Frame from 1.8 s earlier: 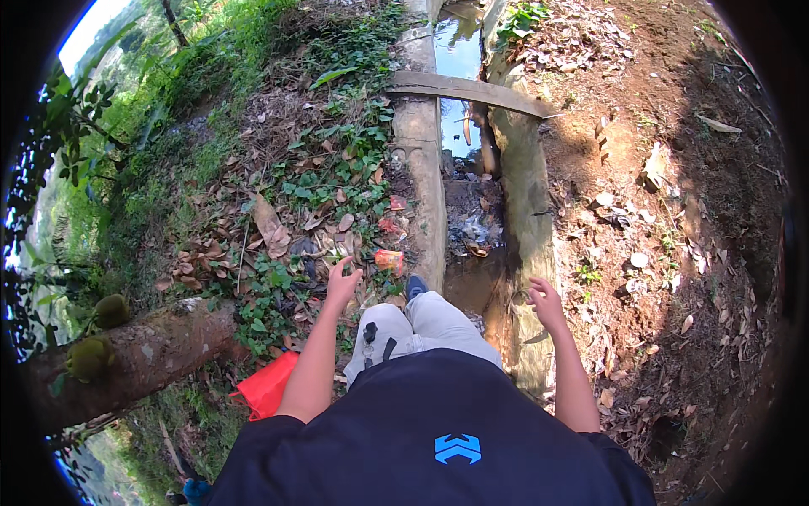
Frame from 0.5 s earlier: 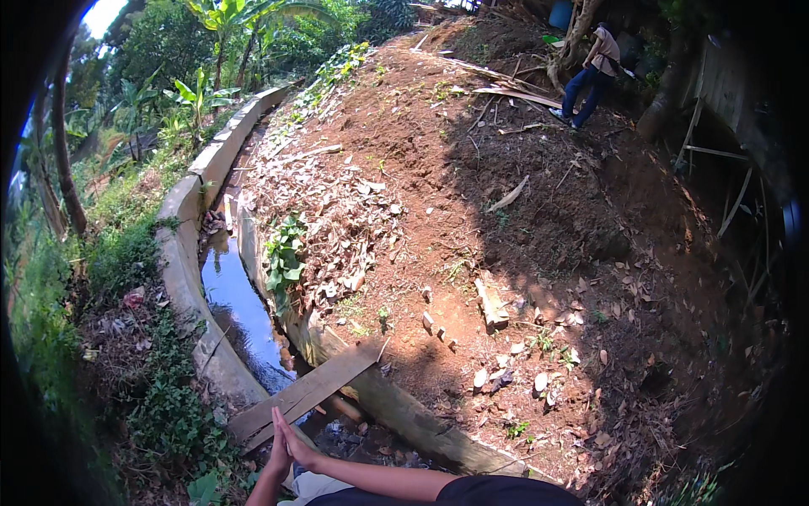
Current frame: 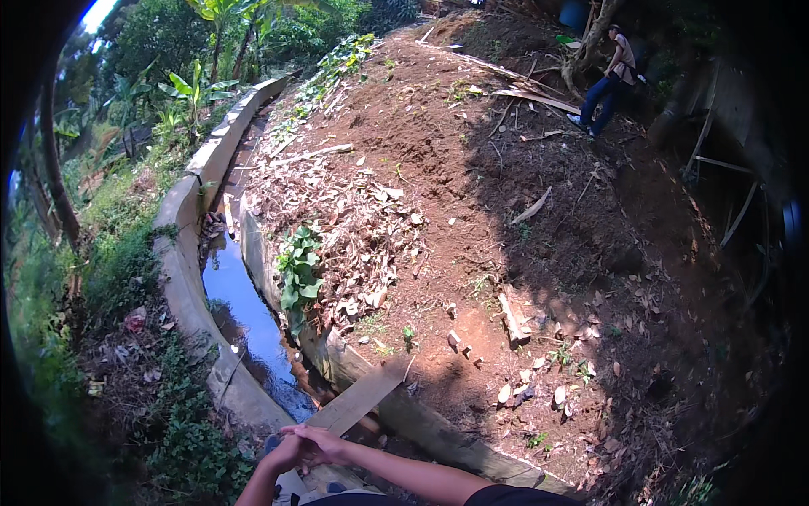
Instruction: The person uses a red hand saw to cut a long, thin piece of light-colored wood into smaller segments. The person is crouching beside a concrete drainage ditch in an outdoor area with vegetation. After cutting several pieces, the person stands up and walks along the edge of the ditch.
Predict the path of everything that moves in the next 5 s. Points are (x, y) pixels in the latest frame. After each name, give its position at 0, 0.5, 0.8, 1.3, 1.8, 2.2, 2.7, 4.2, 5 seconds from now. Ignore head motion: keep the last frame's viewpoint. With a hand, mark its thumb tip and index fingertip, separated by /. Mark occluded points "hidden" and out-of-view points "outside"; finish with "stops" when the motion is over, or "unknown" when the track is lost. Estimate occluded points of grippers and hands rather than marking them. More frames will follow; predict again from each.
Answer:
left hand: (310, 427)/(324, 431) (181, 413)/(177, 408) (172, 430)/(163, 424) (188, 440)/(182, 437) (146, 363)/(144, 364) (127, 295)/(128, 297) (108, 268)/(109, 274) (144, 160)/(144, 162) (168, 130)/(168, 132)
right hand: (297, 429)/(282, 432) (350, 416)/(349, 410) (359, 411)/(356, 407) (334, 382)/(330, 381) (286, 307)/(281, 305) (336, 185)/(340, 187) (177, 176)/(175, 178) (195, 154)/(197, 156) (215, 134)/(216, 136)

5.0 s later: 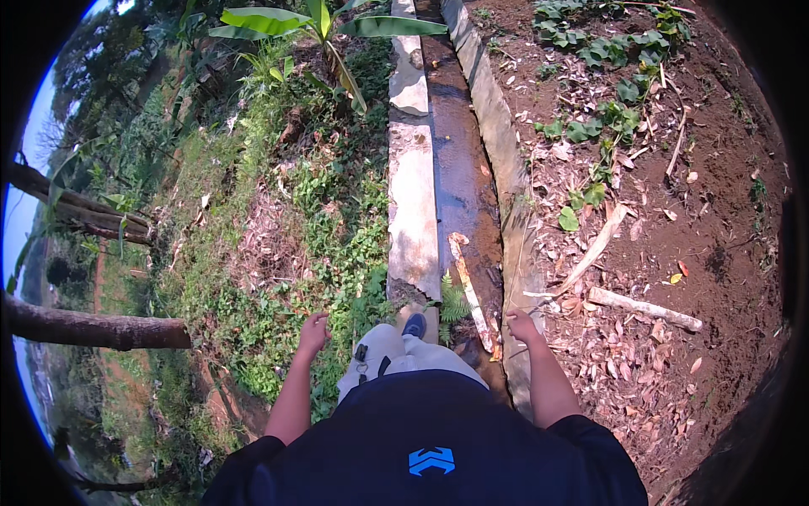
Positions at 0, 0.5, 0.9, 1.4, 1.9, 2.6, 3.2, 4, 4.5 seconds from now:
left hand: (324, 317)/(327, 317) (340, 220)/(337, 219) (375, 94)/(374, 93) (383, 38)/(382, 39) outside outside outside outside outside
right hand: (508, 323)/(507, 317) (492, 226)/(491, 224) (512, 208)/(511, 208) (479, 78)/(477, 79) (468, 42)/(467, 45) (449, 6)/(450, 8) outside outside outside

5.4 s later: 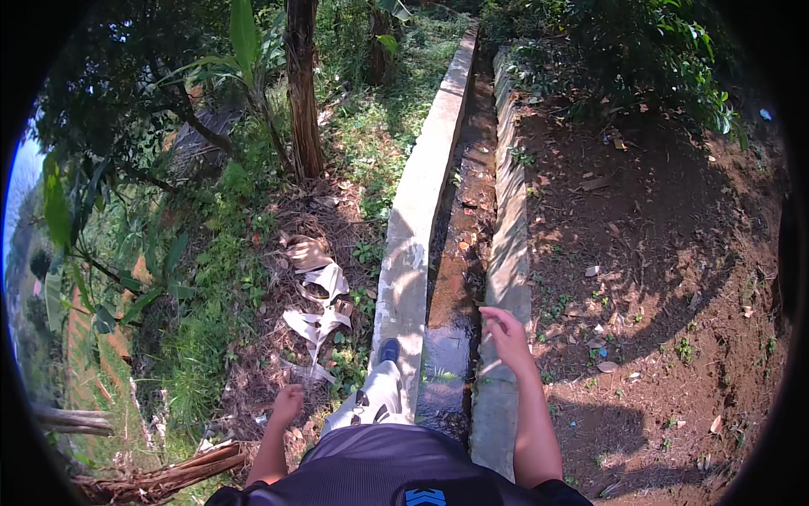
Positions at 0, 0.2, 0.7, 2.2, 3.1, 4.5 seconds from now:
left hand: (303, 395)/(301, 387) (328, 315)/(330, 307) (369, 159)/(366, 150) (431, 64)/(430, 64) (445, 37)/(445, 37) (454, 33)/(454, 34)
right hand: (490, 323)/(483, 311) (512, 196)/(496, 170) (435, 29)/(440, 18) (497, 99)/(497, 102) (511, 83)/(510, 84) (495, 55)/(493, 56)

